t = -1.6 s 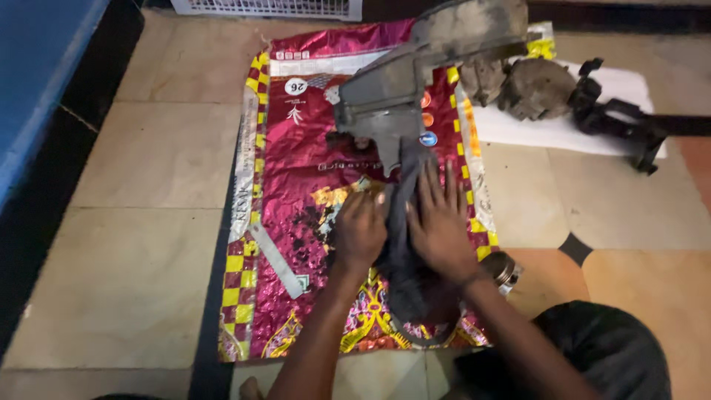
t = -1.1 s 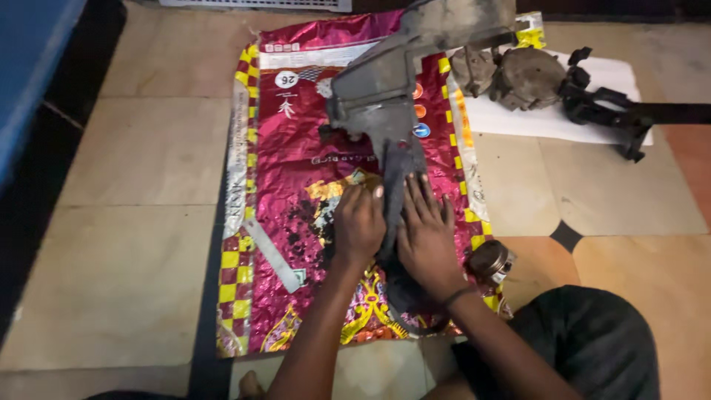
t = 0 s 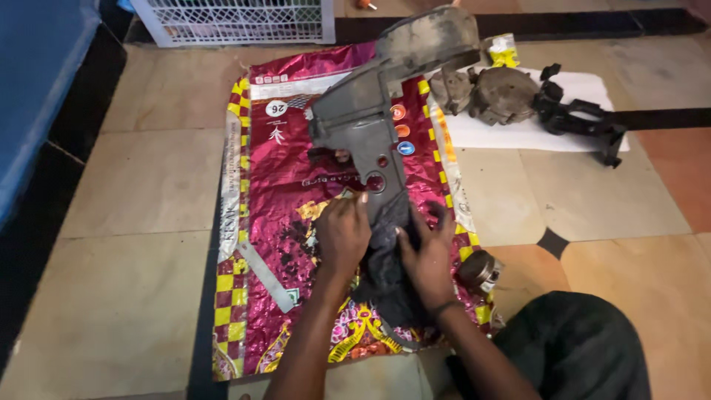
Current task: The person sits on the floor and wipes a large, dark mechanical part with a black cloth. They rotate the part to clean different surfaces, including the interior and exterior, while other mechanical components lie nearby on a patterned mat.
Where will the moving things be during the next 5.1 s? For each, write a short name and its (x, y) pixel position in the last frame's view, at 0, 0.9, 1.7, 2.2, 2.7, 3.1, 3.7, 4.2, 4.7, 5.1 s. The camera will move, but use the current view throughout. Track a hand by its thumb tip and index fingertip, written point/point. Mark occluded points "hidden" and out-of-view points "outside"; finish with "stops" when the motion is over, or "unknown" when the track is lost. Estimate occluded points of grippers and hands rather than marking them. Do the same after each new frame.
black cloth: (389, 261) (383, 248) (385, 248) (387, 257) (382, 246) (395, 240) (401, 263) (396, 247) stops
right hand: (398, 231)/(412, 202) (400, 201)/(409, 196) (399, 212)/(417, 207) (406, 216)/(423, 217) (403, 220)/(418, 209) (412, 181)/(417, 192) (424, 246)/(430, 233) (405, 194)/(404, 183) (411, 195)/(402, 191) (416, 212)/(415, 197)

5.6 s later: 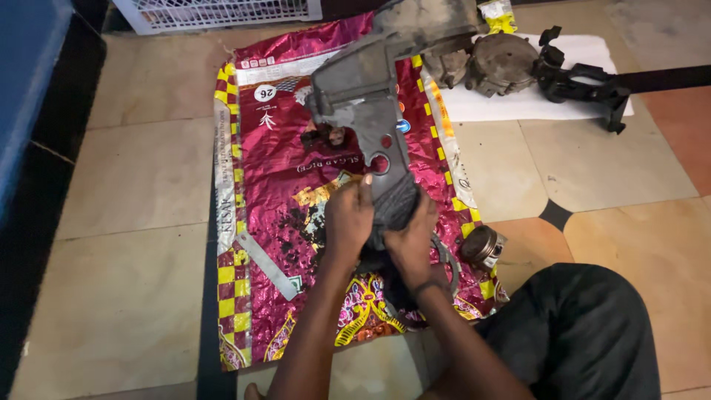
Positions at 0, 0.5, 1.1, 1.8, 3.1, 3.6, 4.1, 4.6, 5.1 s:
large dark engine cover: (370, 106) (357, 100) (353, 97) (350, 98) (352, 100) (346, 99) (345, 84) (338, 78) (336, 79)
black cloth: (391, 224) (397, 237) (396, 237) (392, 237) (392, 240) (396, 238) (408, 236) (388, 234) (395, 226)
left hand: (368, 177)/(367, 185) (366, 175)/(370, 188) (364, 175)/(364, 194) (361, 176)/(364, 193) (372, 176)/(365, 191) (361, 175)/(353, 196) (352, 161)/(344, 198) (351, 152)/(346, 186) (349, 148)/(356, 173)
right hand: (386, 229)/(419, 187) (416, 215)/(415, 186) (414, 216)/(413, 185) (409, 222)/(412, 183) (402, 218)/(415, 179) (426, 216)/(423, 195) (435, 216)/(439, 183) (398, 218)/(420, 167) (415, 205)/(434, 181)

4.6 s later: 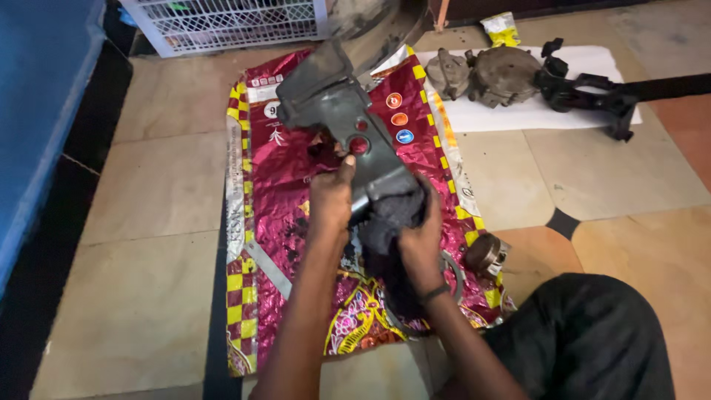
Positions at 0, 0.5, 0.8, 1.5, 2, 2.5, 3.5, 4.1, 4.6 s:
large dark engine cover: (339, 89) (338, 91) (336, 89) (339, 92) (340, 92) (324, 91) (340, 83) (356, 67) (362, 67)
black cloth: (388, 239) (395, 232) (399, 228) (407, 228) (401, 220) (405, 241) (420, 214) (399, 211) (384, 208)
left hand: (352, 159)/(346, 191) (350, 155)/(357, 179) (350, 153)/(358, 174) (355, 158)/(365, 176) (356, 157)/(365, 177) (335, 155)/(336, 177) (422, 239)/(403, 226) (365, 184)/(358, 152) (356, 184)/(334, 145)
right hand: (397, 223)/(419, 174) (415, 211)/(434, 188) (430, 194)/(431, 184) (435, 195)/(447, 182) (423, 190)/(437, 175) (428, 191)/(437, 184) (387, 151)/(370, 146) (365, 139)/(353, 147) (368, 139)/(351, 146)

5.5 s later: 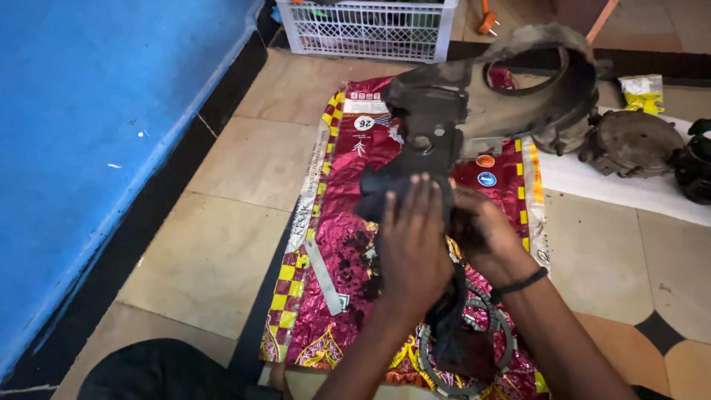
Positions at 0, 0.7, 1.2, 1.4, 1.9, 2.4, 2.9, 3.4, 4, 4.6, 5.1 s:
large dark engine cover: (461, 117) (464, 120) (471, 118) (469, 119) (468, 121) (464, 119) (470, 123) (469, 124) (470, 127) stops
black cloth: (444, 267) (438, 288) (434, 277) (442, 275) (441, 283) (441, 283) (444, 287) (438, 268) (434, 272) (412, 224) (437, 262)
left hand: (437, 230)/(430, 186) (426, 226)/(429, 183) (402, 228)/(412, 205) (428, 235)/(432, 216) (413, 240)/(416, 220) (411, 243)/(412, 221) (404, 216)/(407, 194) (402, 187)/(404, 167) (413, 230)/(412, 210) (437, 246)/(432, 228) (423, 229)/(419, 206)
right hand: (451, 189)/(436, 186) (468, 186)/(453, 182) (475, 172)/(456, 165) (473, 172)/(460, 162) (466, 175)/(454, 167) (452, 173)/(446, 174) (454, 173)/(444, 175) (446, 182)/(431, 190) (447, 189)/(433, 197) (438, 194)/(426, 205) (434, 200)/(423, 207)

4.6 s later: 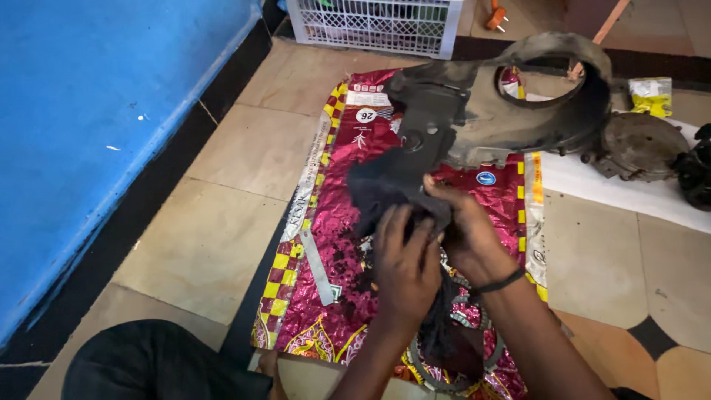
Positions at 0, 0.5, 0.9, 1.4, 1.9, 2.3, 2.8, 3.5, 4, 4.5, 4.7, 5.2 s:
large dark engine cover: (467, 117) (472, 120) (468, 122) (476, 117) (478, 120) (478, 120) (478, 120) (478, 120) (475, 114) (475, 121) (488, 126) (480, 126)
black cloth: (405, 211) (429, 249) (409, 265) (406, 271) (423, 270) (422, 269) (449, 286) (444, 268) (422, 251) (424, 242) (421, 244) (418, 245)
left hand: (430, 233)/(426, 215) (417, 216)/(414, 193) (376, 199)/(373, 182) (358, 239)/(353, 233) (393, 256)/(410, 244) (453, 262)/(469, 253) (494, 317)/(491, 296) (493, 288)/(489, 242) (402, 156)/(371, 130) (395, 152)/(371, 142) (389, 147)/(374, 146) (360, 156)/(360, 155)
right hand: (433, 182)/(422, 193) (430, 189)/(418, 196) (419, 198)/(415, 204) (440, 175)/(424, 184) (471, 190)/(425, 201) (503, 240)/(443, 239) (564, 236)/(489, 216) (492, 258)/(477, 254) (425, 208)/(428, 189) (432, 207)/(426, 206) (420, 218)/(422, 218) (416, 225)/(416, 219)

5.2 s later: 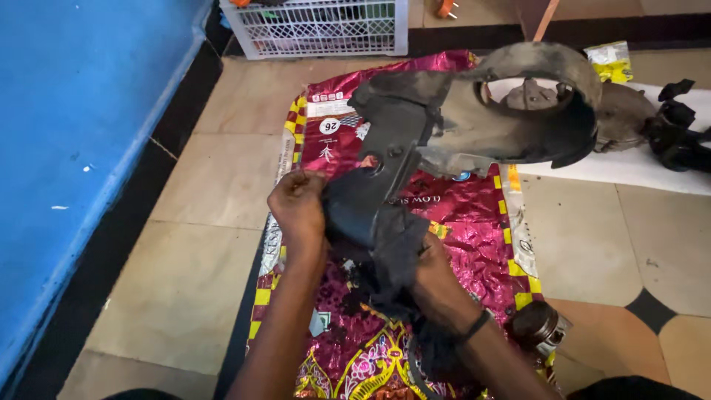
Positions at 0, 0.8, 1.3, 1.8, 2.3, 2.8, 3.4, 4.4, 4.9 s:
large dark engine cover: (435, 128) (420, 122) (389, 122) (364, 107) (335, 118) (324, 118) (312, 129) (307, 140) (297, 142)
black cloth: (393, 261) (409, 259) (418, 253) (424, 251) (433, 257) (379, 228) (401, 230) (435, 225) (432, 223)
left hand: (320, 177)/(320, 176) (319, 177)/(320, 173) (304, 181)/(306, 176) (291, 183)/(292, 177) (280, 187)/(281, 185) (285, 205)/(290, 201) (375, 238)/(347, 174) (408, 247)/(393, 231) (404, 242)/(394, 230)
right hand: (387, 241)/(386, 234) (419, 241)/(410, 216) (465, 210)/(455, 214) (448, 226)/(444, 222) (450, 247)/(445, 227) (382, 221)/(373, 208) (404, 215)/(392, 207) (430, 216)/(425, 196) (417, 210)/(414, 201)

